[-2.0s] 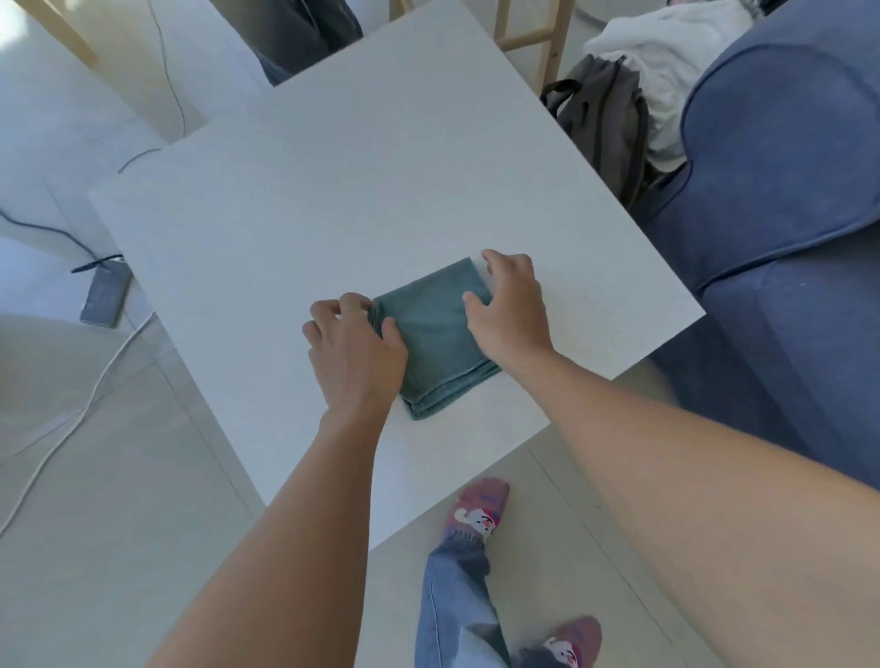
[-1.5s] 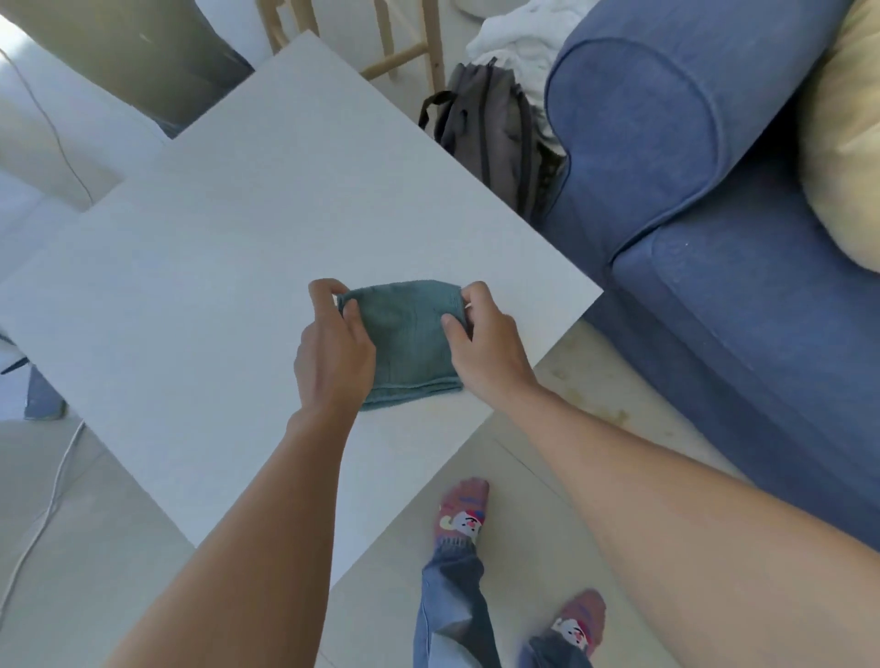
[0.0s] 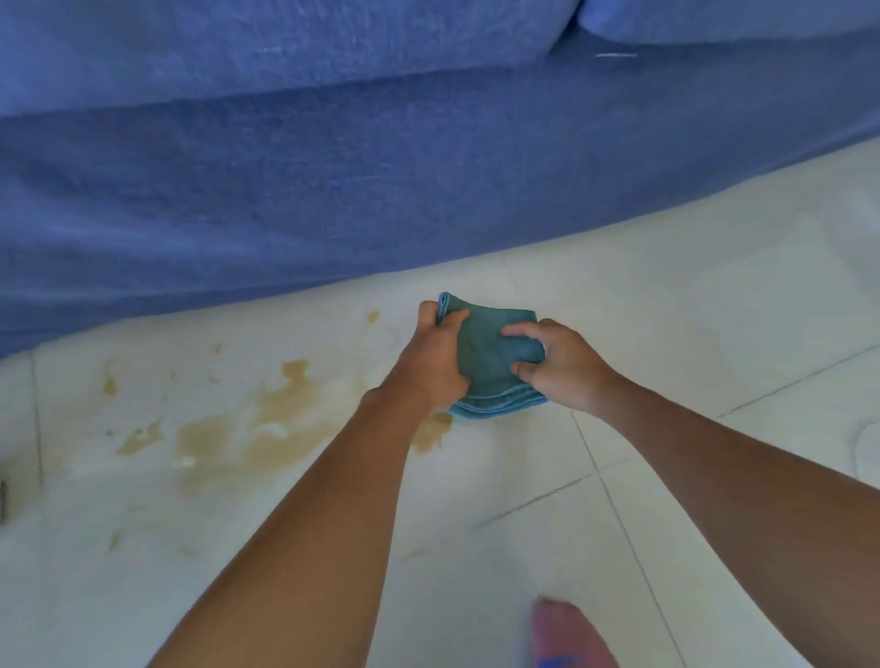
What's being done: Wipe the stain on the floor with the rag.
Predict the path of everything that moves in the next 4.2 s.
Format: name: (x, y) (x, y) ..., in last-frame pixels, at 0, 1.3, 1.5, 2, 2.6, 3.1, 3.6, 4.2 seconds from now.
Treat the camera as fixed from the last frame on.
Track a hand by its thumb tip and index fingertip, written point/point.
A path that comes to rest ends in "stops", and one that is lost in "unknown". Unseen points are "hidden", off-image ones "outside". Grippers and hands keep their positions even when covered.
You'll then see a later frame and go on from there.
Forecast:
folded teal rag: (492, 357) (503, 357) (504, 355) (509, 352) (529, 380) (501, 372) (422, 295) (439, 321)
left hand: (463, 381)/(464, 311) (435, 352)/(417, 300) (442, 406)/(408, 312) (389, 421)/(353, 310) (370, 447)/(357, 315) (361, 439)/(331, 306) (334, 444)/(318, 311) (333, 444)/(317, 313)
right hand: (514, 365)/(500, 332) (480, 361)/(484, 314) (468, 371)/(475, 318) (475, 368)/(479, 314) (489, 398)/(500, 341) (468, 389)/(467, 331) (407, 312)/(378, 269) (420, 347)/(395, 300)

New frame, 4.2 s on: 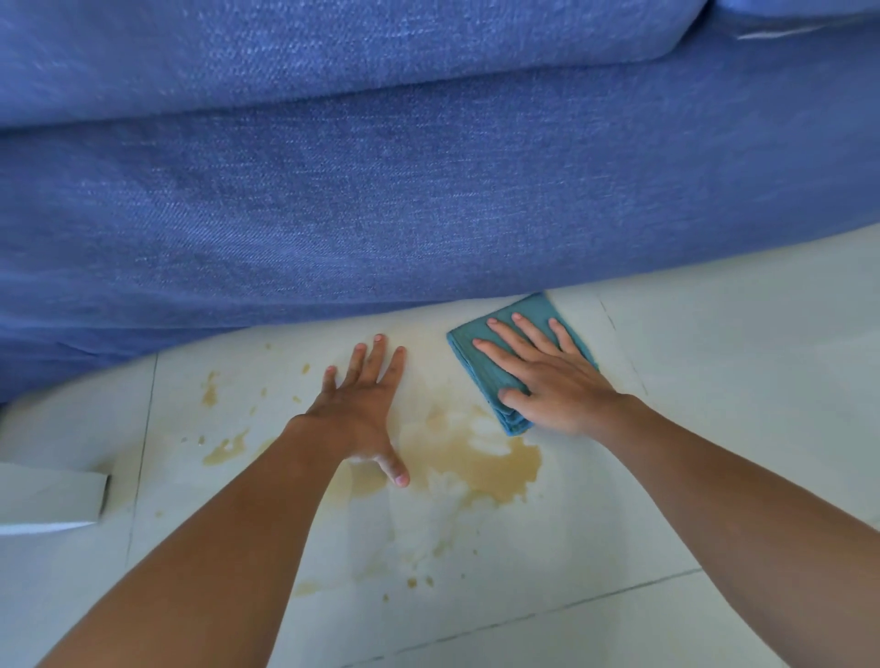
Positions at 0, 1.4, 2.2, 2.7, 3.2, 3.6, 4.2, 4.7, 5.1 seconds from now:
folded teal rag: (525, 361) (520, 407) (592, 447) (563, 416) (570, 472) (565, 506) (566, 576) (522, 506) (504, 461)
left hand: (402, 486)/(399, 343) (406, 481)/(393, 369) (407, 482)/(397, 367) (393, 505)/(393, 379) (399, 523)/(391, 380) (380, 531)/(390, 382) stops
right hand: (504, 387)/(479, 335) (478, 439)/(477, 369) (540, 465)/(561, 393) (484, 441)/(520, 371) (520, 448)/(541, 395) (522, 472)/(568, 429) (520, 544)/(568, 493) (486, 469)/(539, 438) (464, 432)/(509, 393)

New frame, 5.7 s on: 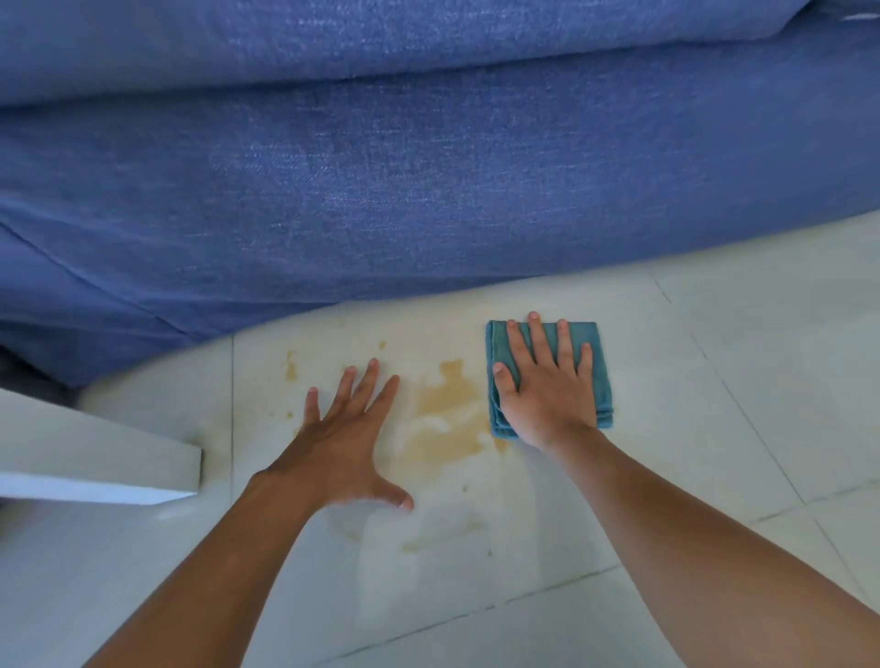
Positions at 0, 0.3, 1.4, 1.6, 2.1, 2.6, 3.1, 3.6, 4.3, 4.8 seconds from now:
folded teal rag: (549, 377) (517, 373) (334, 329) (309, 336) (310, 351) (420, 344) (516, 390) (500, 416) (488, 507) (529, 494)
left hand: (416, 508)/(394, 369) (378, 513)/(346, 384) (332, 562)/(295, 428) (331, 558)/(292, 427) (327, 559)/(276, 438) (336, 587)/(280, 447) (338, 596)/(282, 449) (337, 595)/(271, 458) (317, 567)/(270, 488) (313, 560)/(270, 488)
right hand: (502, 361)/(517, 318) (469, 363)/(479, 316) (280, 332)/(282, 291) (256, 341)/(251, 298) (258, 361)/(244, 323) (379, 349)/(366, 308) (476, 393)/(473, 344) (454, 413)/(469, 363) (440, 513)/(457, 448) (482, 503)/(496, 442)

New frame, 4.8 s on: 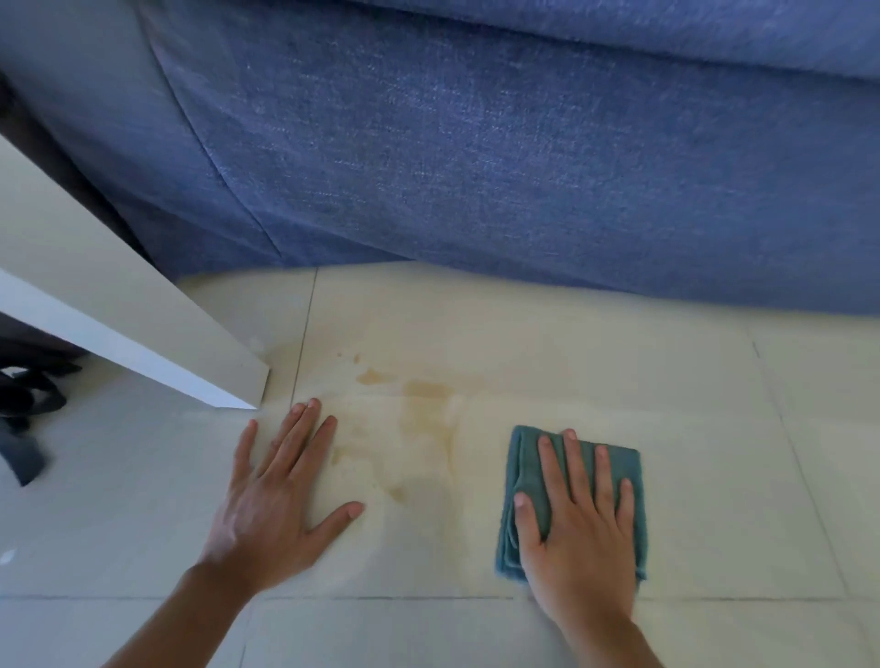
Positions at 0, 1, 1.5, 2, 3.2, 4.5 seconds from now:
folded teal rag: (573, 505) (543, 578) (532, 615) (454, 500) (440, 399) (367, 457)
left hand: (357, 502)/(328, 423) (362, 497)/(330, 424) (357, 496)/(329, 420) (348, 491)/(314, 417) (333, 479)/(299, 414) (300, 486)/(269, 420)
right hand: (525, 500)/(550, 446) (488, 578)/(516, 506) (468, 620)/(503, 543) (395, 497)/(425, 433) (435, 411)/(431, 394) (325, 497)/(319, 423)

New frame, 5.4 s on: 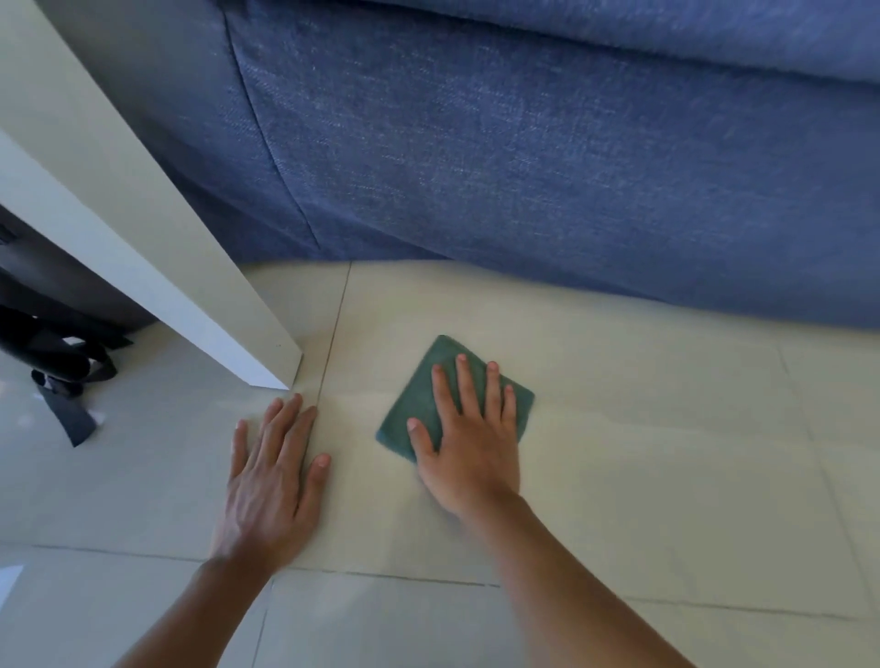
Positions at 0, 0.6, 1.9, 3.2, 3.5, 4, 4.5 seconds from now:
folded teal rag: (455, 415) (472, 390) (421, 508) (536, 489) (425, 460) (416, 422) (393, 481)
left hand: (318, 452)/(310, 410) (324, 454)/(314, 414) (316, 450)/(316, 412) (316, 448)/(313, 409) (336, 461)/(301, 394) (337, 471)/(296, 396) (328, 459)/(307, 401)
right hand: (414, 418)/(441, 363) (434, 386)/(467, 342) (379, 548)/(386, 470) (486, 493)/(516, 445) (380, 495)/(379, 425) (379, 463)/(366, 400) (350, 510)/(355, 445)

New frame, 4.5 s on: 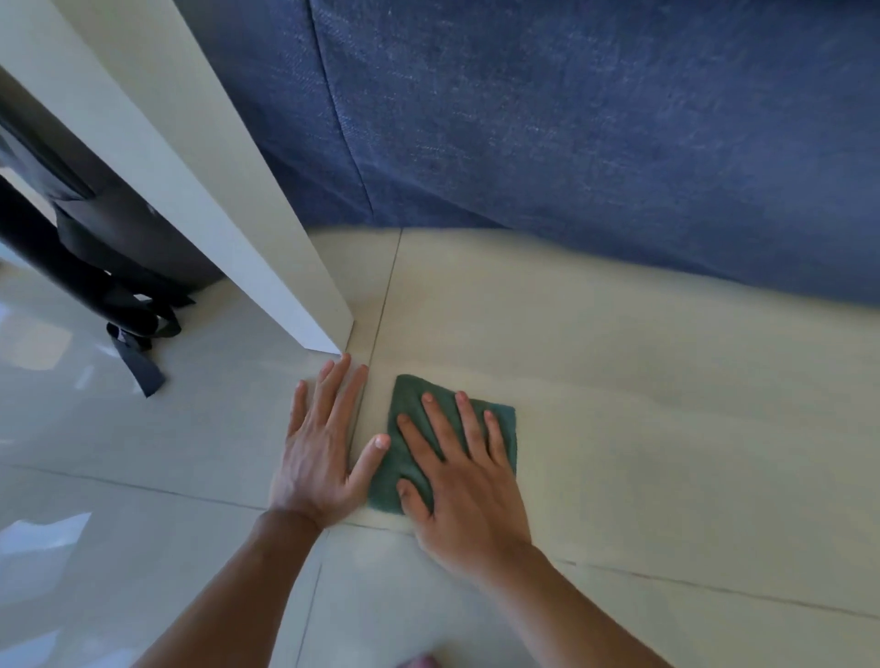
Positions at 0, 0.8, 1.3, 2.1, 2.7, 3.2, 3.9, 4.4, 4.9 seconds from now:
folded teal rag: (444, 450) (686, 525) (563, 599) (687, 602) (617, 523) (598, 480) (454, 306) (580, 305) (615, 313)
left hand: (385, 425)/(362, 368) (446, 439)/(419, 382) (434, 433)/(411, 383) (435, 435)/(414, 389) (441, 438)/(412, 387) (443, 436)/(417, 389) (433, 427)/(397, 372) (430, 421)/(399, 376) (431, 421)/(404, 382)
right hand: (403, 476)/(407, 413) (633, 529)/(665, 472) (525, 657)/(505, 559) (624, 571)/(688, 543) (568, 536)/(608, 479) (542, 480)/(590, 429) (411, 331)/(404, 281) (538, 308)/(559, 265) (567, 309)/(596, 269)

